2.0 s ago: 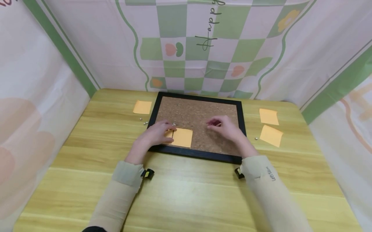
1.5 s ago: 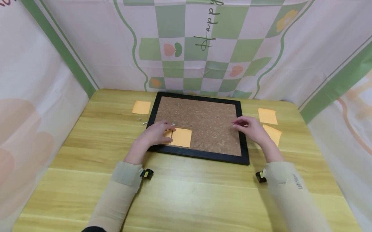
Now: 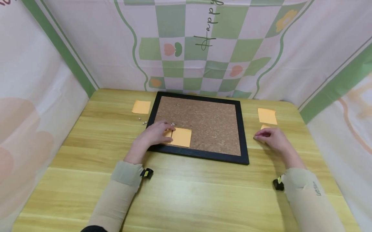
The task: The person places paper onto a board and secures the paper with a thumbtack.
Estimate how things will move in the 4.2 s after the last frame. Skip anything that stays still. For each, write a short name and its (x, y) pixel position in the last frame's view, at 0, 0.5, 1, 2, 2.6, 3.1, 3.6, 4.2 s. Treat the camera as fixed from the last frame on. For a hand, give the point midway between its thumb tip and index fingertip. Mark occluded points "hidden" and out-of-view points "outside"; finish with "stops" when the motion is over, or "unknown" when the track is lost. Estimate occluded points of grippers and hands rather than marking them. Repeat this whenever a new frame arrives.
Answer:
silver thumbtack: (255, 138) (255, 138) (255, 134) (249, 130) (242, 123) (226, 125) (210, 125) (197, 127)
right hand: (263, 137) (262, 138) (263, 134) (256, 128) (250, 124) (235, 127) (218, 126) (204, 129)

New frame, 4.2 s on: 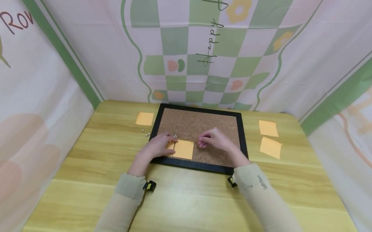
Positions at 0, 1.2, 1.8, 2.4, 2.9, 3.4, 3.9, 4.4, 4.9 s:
silver thumbtack: (199, 138) (185, 142) stops
right hand: (206, 140) (192, 141) stops

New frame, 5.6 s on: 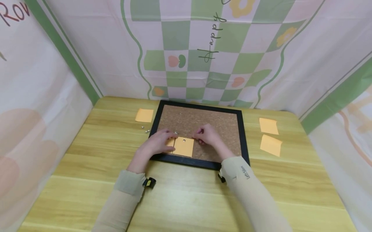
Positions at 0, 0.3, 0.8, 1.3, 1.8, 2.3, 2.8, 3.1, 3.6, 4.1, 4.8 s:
orange square paper note: (271, 145) (271, 145) (271, 145) (271, 145) (271, 145) (271, 145) (271, 145) (272, 145) (272, 146) (271, 142) (258, 139)
right hand: (202, 136) (208, 136) (225, 136) (245, 135) (270, 132) (282, 137) (282, 139) (283, 140) (284, 139) (284, 134) (269, 132)

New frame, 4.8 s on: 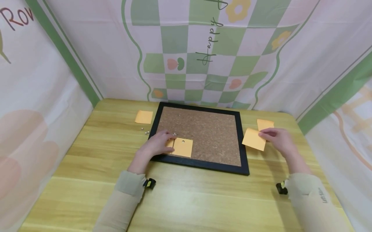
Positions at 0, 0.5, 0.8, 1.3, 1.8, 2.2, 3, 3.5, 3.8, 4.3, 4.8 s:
orange square paper note: (255, 139) (238, 144) (226, 146) (215, 147) (206, 149) (202, 149) stops
right hand: (266, 133) (248, 136) (237, 139) (226, 140) (217, 142) (214, 143) (212, 144) stops

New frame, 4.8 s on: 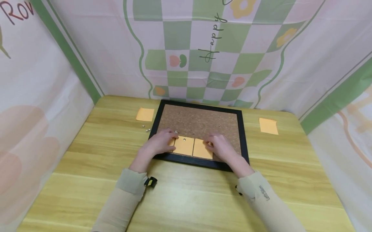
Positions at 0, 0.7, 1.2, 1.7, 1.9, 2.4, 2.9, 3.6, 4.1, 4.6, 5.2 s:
silver thumbtack: (147, 130) (147, 130) hidden hidden hidden (147, 132) (147, 131) (146, 126) (156, 125) (163, 130) (173, 134)
left hand: (185, 143) (185, 143) (175, 134) (156, 126) (156, 128) (156, 130) (154, 131) (154, 126) (164, 125) (171, 131) (181, 134)
right hand: (212, 144) (213, 151) (215, 152) stops

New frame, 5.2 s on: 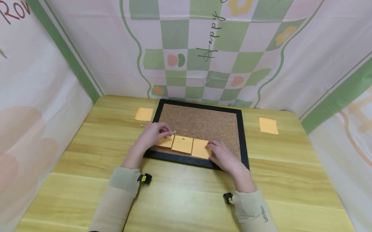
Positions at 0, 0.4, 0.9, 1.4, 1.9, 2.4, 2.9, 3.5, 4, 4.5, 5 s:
silver thumbtack: (171, 133) (182, 138) (197, 141) (202, 142) stops
left hand: (179, 134) (189, 139) (203, 141) (210, 142) stops

